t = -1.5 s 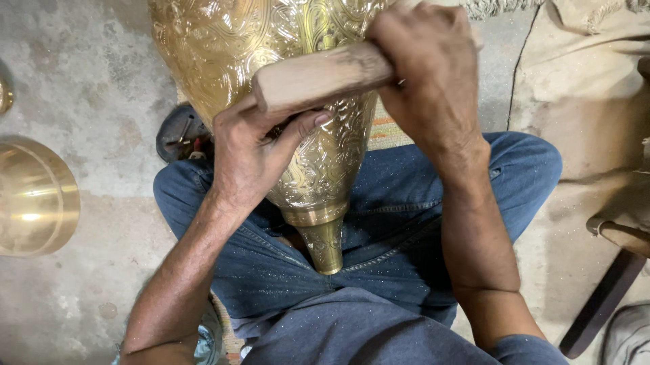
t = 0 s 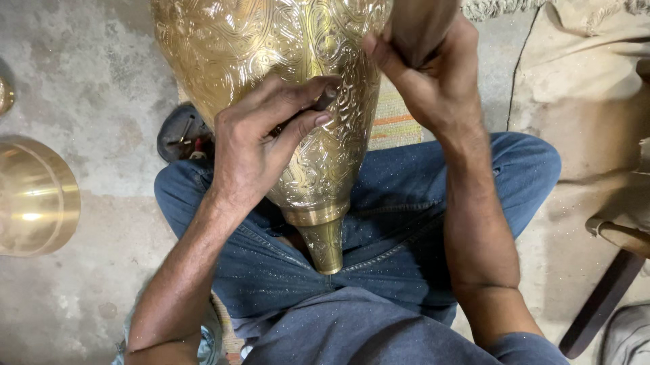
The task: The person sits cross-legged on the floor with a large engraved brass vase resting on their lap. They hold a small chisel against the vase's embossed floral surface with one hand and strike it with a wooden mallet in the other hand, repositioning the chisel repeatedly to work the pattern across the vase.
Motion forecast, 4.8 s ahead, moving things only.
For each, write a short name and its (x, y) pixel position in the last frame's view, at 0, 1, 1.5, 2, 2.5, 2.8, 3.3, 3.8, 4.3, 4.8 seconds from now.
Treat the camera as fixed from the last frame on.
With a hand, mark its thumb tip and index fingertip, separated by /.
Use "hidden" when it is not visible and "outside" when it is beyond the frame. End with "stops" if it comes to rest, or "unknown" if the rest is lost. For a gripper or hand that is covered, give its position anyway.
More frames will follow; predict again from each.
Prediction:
wooden mallet: (421, 25) (380, 62) (378, 65) (489, 25) (529, 25) (389, 56) (422, 26) (382, 68) (379, 63) (385, 46)
small metal chisel: (321, 100) (308, 103) (312, 102) stops
left hand: (319, 124)/(313, 99) (314, 116)/(305, 94) (315, 114)/(306, 88) (317, 116)/(309, 83) (318, 117)/(310, 82) (316, 115)/(310, 94) (315, 116)/(304, 86) (312, 116)/(305, 88) (311, 117)/(305, 88) (315, 119)/(310, 91)
right hand: (378, 56)/(393, 10) (390, 49)/(397, 38) (377, 50)/(397, 56) (440, 23)/(452, 3) (457, 9)/(477, 4) (411, 45)/(417, 41) (426, 19)/outside (387, 56)/(402, 51) (388, 55)/(395, 28) (375, 52)/(393, 29)

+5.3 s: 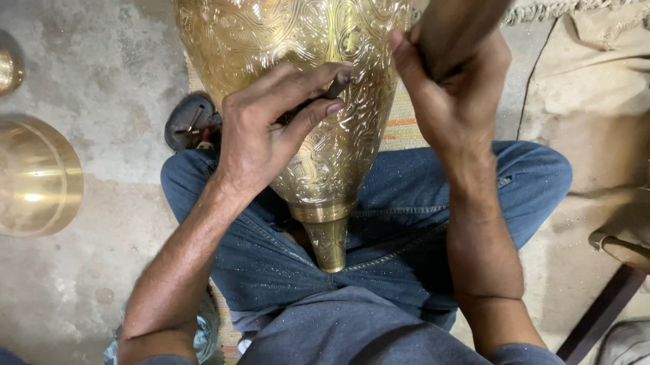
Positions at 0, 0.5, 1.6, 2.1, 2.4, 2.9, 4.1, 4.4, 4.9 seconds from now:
wooden mallet: (457, 30) (491, 28) (389, 61) (390, 4) (384, 15) outside (393, 18) (377, 38) (393, 46)
small metal chisel: (334, 87) (335, 89) hidden (311, 88) (319, 88) (321, 89) (318, 88) (315, 91) (319, 95)
left hand: (328, 115)/(328, 84) (332, 112)/(332, 77) (332, 111)/(329, 88) (323, 110)/(308, 84) (325, 109)/(313, 85) (325, 111)/(313, 88) (322, 109)/(311, 79) (321, 108)/(308, 82) (324, 108)/(314, 97)
right hand: (396, 57)/outside (403, 64)/(411, 64) (405, 63)/(425, 60) (419, 27)/outside (419, 17)/outside (413, 32)/(419, 11) (407, 34)/outside (396, 28)/(411, 8) (399, 33)/(409, 16)

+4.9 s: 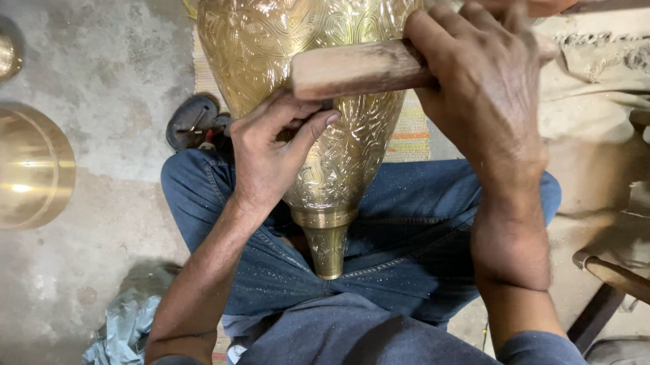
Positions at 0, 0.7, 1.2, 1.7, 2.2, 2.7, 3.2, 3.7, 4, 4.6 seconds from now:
wooden mallet: (401, 64) (391, 62) (430, 34) (374, 63) (411, 39) (374, 58) (389, 70) (397, 66) (404, 34) (495, 27)
left hand: (330, 117)/(321, 106) (329, 120)/(318, 103) (330, 120)/(318, 96) (329, 122)/(318, 100) (330, 122)/(319, 96) (328, 118)/(319, 96) (329, 118)/(319, 99) (330, 119)/(317, 102) (328, 118)/(317, 92) (328, 120)/(317, 87)
right hand: (407, 52)/(419, 38) (409, 60)/(416, 38) (389, 56)/(411, 33) (392, 65)/(401, 27) (394, 62)/(416, 48) (385, 68)/(404, 49) (402, 66)/(418, 53) (419, 56)/(423, 46) (400, 58)/(417, 36) (421, 20)/(432, 19)

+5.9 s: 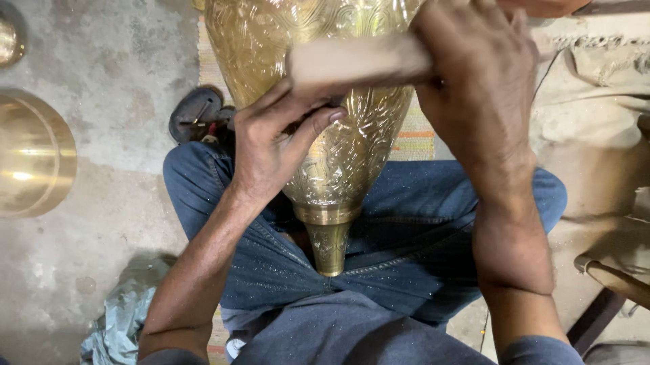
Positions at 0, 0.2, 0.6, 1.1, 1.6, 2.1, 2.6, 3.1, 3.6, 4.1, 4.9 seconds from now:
wooden mallet: (396, 60) (405, 58) (395, 72) (393, 67) (397, 53) (416, 31) (407, 26) (400, 18) (409, 10) (420, 15) (411, 51)
small metal chisel: (334, 101) (335, 100) (335, 101) (335, 101) (335, 102) (222, 89) (333, 83) (332, 77) (333, 80) (332, 81) (332, 87)
left hand: (335, 118)/(331, 96) (335, 117)/(329, 96) (335, 119)/(331, 98) (331, 122)/(329, 102) (332, 124)/(333, 99) (248, 97)/(223, 71) (338, 99)/(328, 69) (337, 105)/(328, 74) (335, 104)/(326, 73) (332, 105)/(328, 76) (333, 103)/(324, 84)
right hand: (401, 50)/(419, 31) (410, 50)/(422, 24) (413, 65)/(423, 44) (404, 66)/(426, 36) (396, 70)/(422, 36) (430, 43)/(447, 24) (423, 37)/(432, 12) (412, 29)/outside (417, 31)/(436, 3) (402, 37)/outside (408, 51)/(423, 7)

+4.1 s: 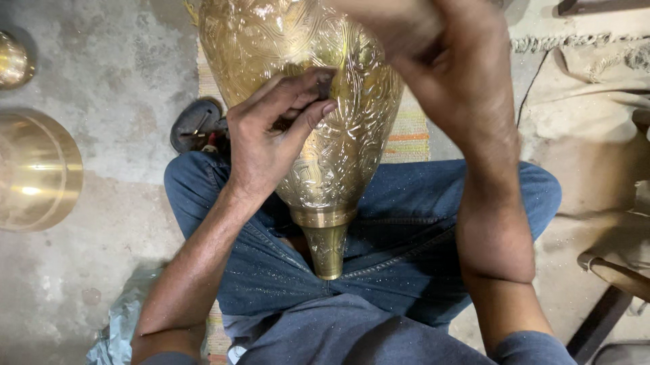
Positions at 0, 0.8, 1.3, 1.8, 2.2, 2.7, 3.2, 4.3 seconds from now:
wooden mallet: (404, 20) (398, 55) (399, 57) (399, 22) (441, 21) (397, 48) (378, 56) (531, 27)
right hand: (389, 42)/(406, 4) (395, 55)/(405, 13) (400, 49)/(409, 23) (423, 17)/(434, 10) (403, 31)/(423, 18) (411, 32)/(428, 12) (386, 59)/(398, 48) (461, 10)/(484, 13)

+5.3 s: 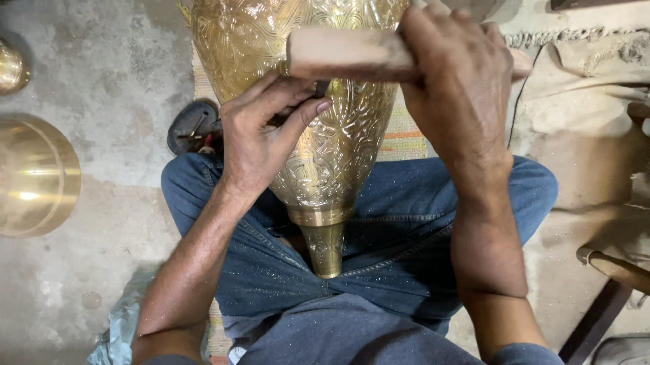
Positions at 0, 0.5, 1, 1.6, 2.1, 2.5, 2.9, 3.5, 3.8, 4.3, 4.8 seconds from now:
wooden mallet: (391, 57) (381, 53) (382, 35) (375, 66) (382, 63) (406, 35) (401, 32) (431, 29) (385, 67) (393, 67) (408, 48)
small metal chisel: (320, 89) (320, 90) (323, 87) (325, 88) (326, 88) (327, 88) (328, 86) (328, 88) (319, 92) (304, 98) (289, 104)
left hand: (322, 107)/(315, 87) (321, 107)/(314, 87) (322, 109)/(317, 85) (321, 106)/(318, 88) (324, 108)/(325, 82) (323, 110)/(322, 83) (326, 111)/(327, 81) (324, 111)/(322, 84) (322, 110)/(322, 82) (318, 104)/(315, 84) (301, 120)/(279, 89)
right hand: (399, 59)/(411, 33) (393, 47)/(405, 43) (386, 59)/(400, 35) (384, 59)/(384, 40) (385, 60)/(398, 26) (382, 51)/(400, 34) (410, 45)/(416, 33) (397, 52)/(407, 14) (388, 57)/(396, 51) (401, 62)/(413, 46) (417, 44)/(426, 26)

